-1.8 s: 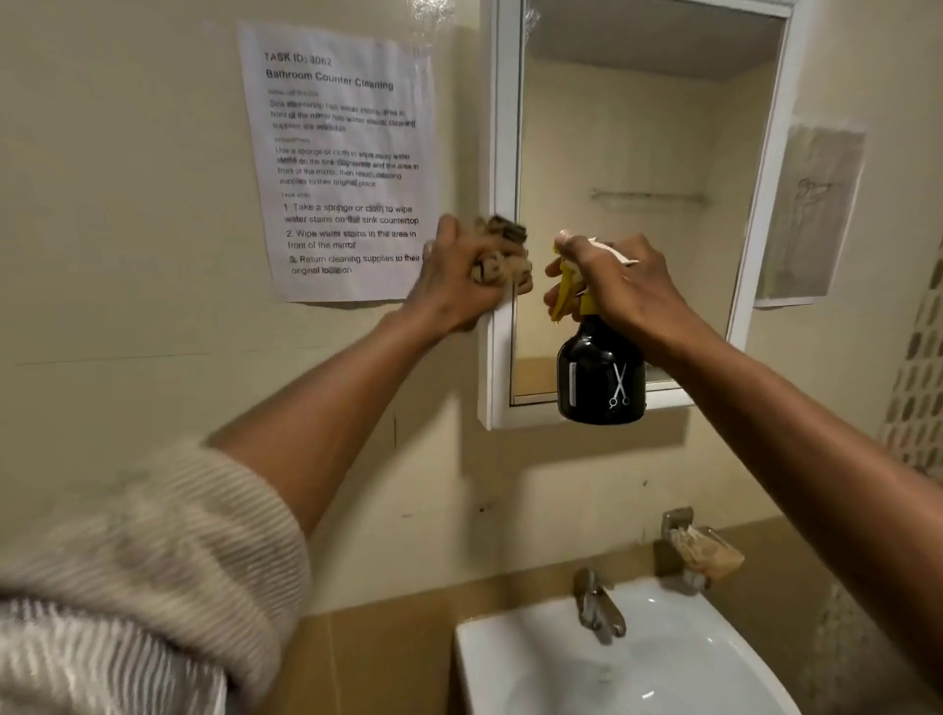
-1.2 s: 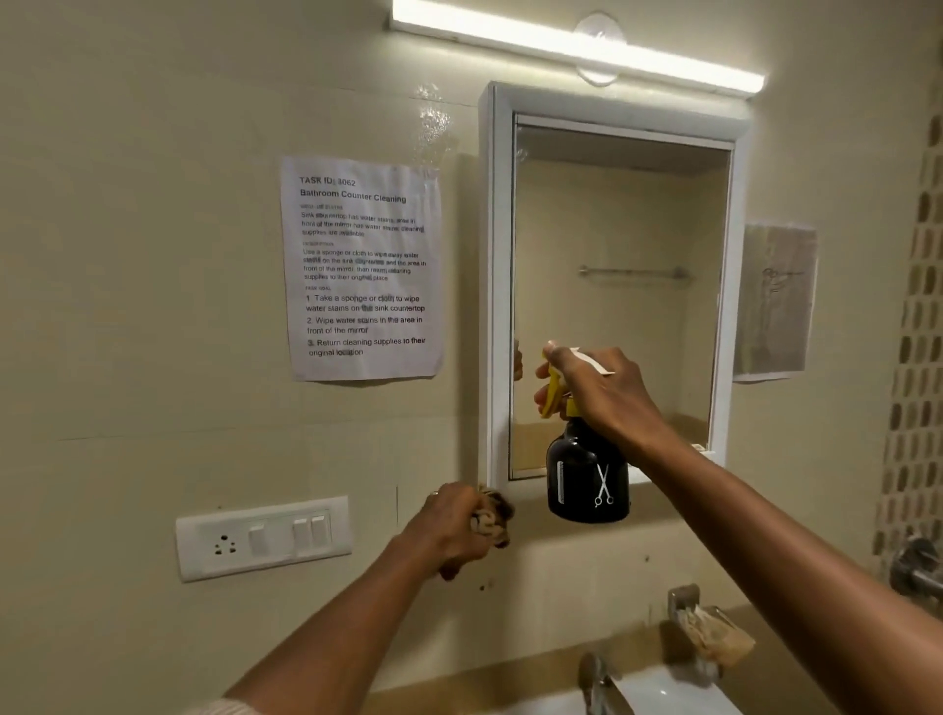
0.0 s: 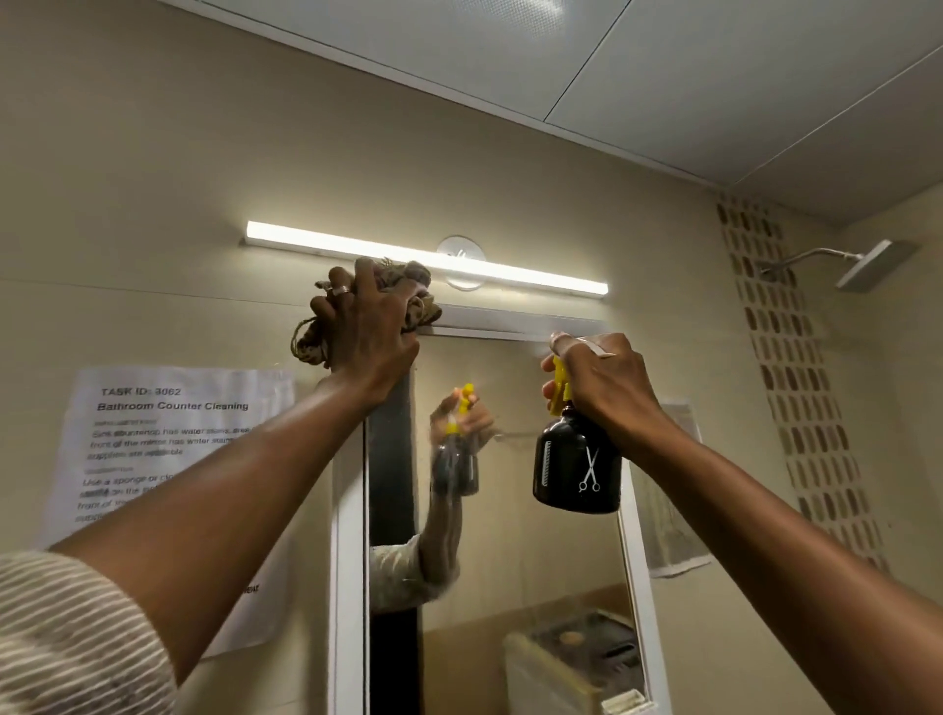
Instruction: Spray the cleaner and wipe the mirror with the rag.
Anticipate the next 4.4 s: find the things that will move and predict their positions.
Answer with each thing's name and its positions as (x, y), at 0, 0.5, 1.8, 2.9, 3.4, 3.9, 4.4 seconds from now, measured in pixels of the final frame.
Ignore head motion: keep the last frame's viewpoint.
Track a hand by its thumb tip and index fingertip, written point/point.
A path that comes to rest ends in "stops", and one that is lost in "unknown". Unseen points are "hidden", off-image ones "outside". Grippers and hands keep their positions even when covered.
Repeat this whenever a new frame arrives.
brown rag: (395, 295) (516, 310) (582, 498) outside outside outside outside
black spray bottle with yellow trigger: (578, 447) (676, 445) (805, 522) outside outside outside outside
left hand: (405, 328)/(408, 288) (533, 339)/(542, 312) (655, 515)/(649, 487) outside outside outside outside
right hand: (561, 333)/(548, 366) (667, 326)/(651, 356) (755, 382)/(732, 423) (750, 707)/outside outside outside outside

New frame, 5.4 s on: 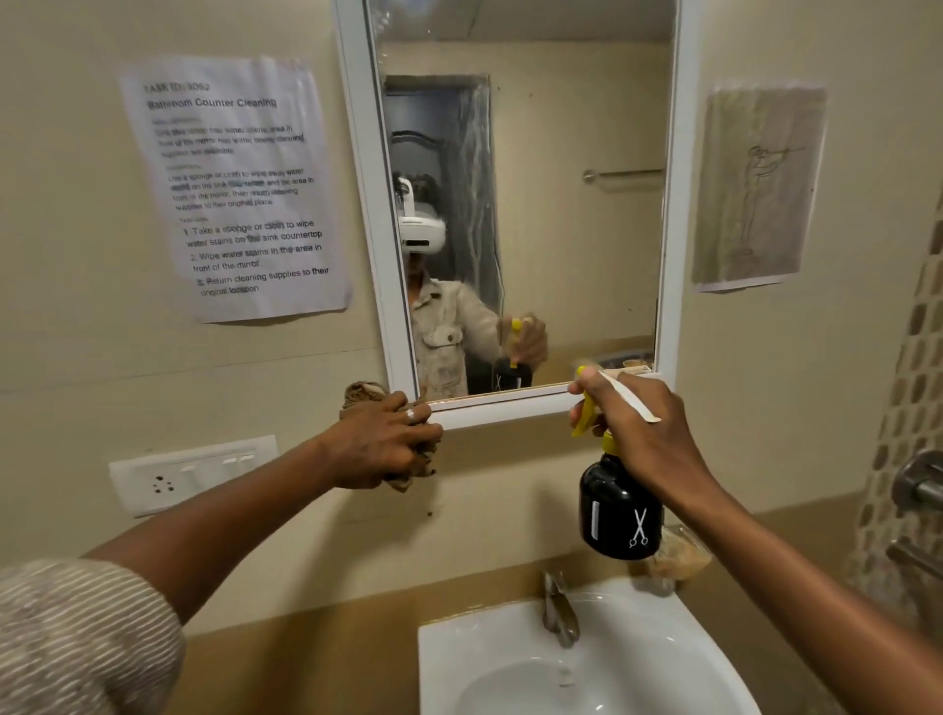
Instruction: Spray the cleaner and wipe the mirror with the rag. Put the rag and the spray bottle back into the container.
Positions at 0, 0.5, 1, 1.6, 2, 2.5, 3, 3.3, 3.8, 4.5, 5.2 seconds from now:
brown rag: (380, 427) (499, 454) (660, 253) (658, 376) (645, 386) (525, 389) (359, 411) (229, 384) outside (415, 298) (311, 673)
black spray bottle with yellow trigger: (619, 494) (691, 489) (827, 483) (867, 505) (857, 510) (766, 498) (580, 487) (486, 475) (425, 422) (452, 412) (375, 571)
left hand: (386, 474)/(418, 469) (512, 470)/(546, 448) (708, 278)/(728, 252) (683, 428)/(690, 414) (627, 446)/(629, 439) (519, 464)/(529, 457) (357, 489)/(378, 477) (273, 387)/(276, 380) outside (422, 301)/(408, 282) (325, 641)/(312, 633)
right hand: (587, 366)/(573, 413) (682, 363)/(656, 404) (814, 355)/(786, 386) (853, 379)/(822, 406) (841, 380)/(809, 407) (743, 363)/(714, 397) (558, 352)/(532, 382) (452, 345)/(427, 377) (407, 321)/(379, 344) (441, 249)/(410, 286) (342, 421)/(325, 455)

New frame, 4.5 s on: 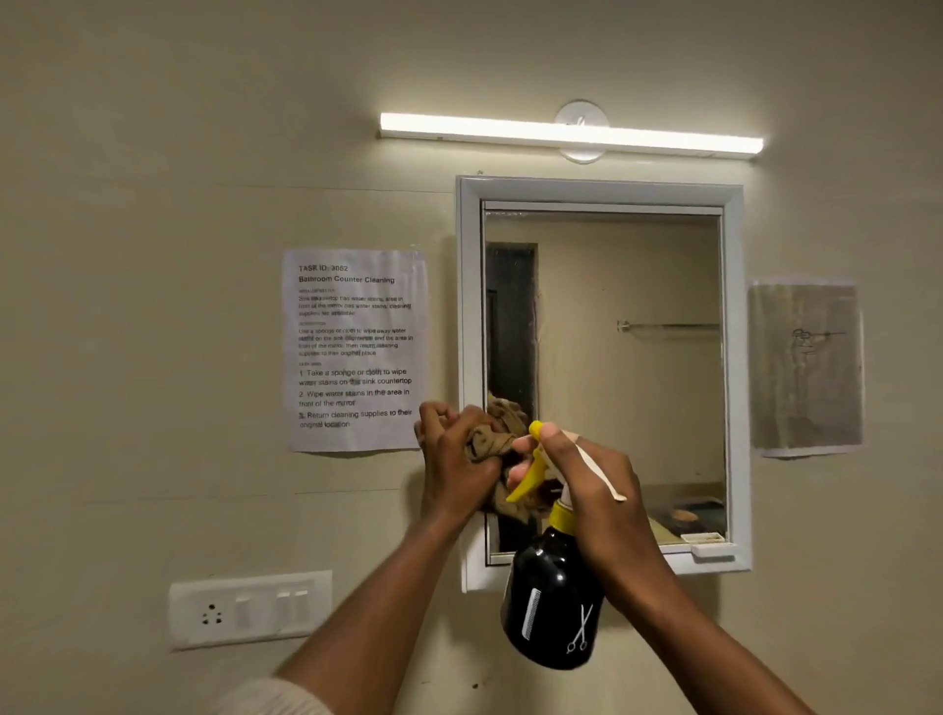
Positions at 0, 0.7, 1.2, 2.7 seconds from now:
brown rag: (498, 450) outside outside outside
black spray bottle with yellow trigger: (553, 582) outside outside outside
left hand: (503, 453)/(492, 435) outside outside outside
right hand: (547, 423)/(514, 451) (440, 578)/(416, 612) outside outside

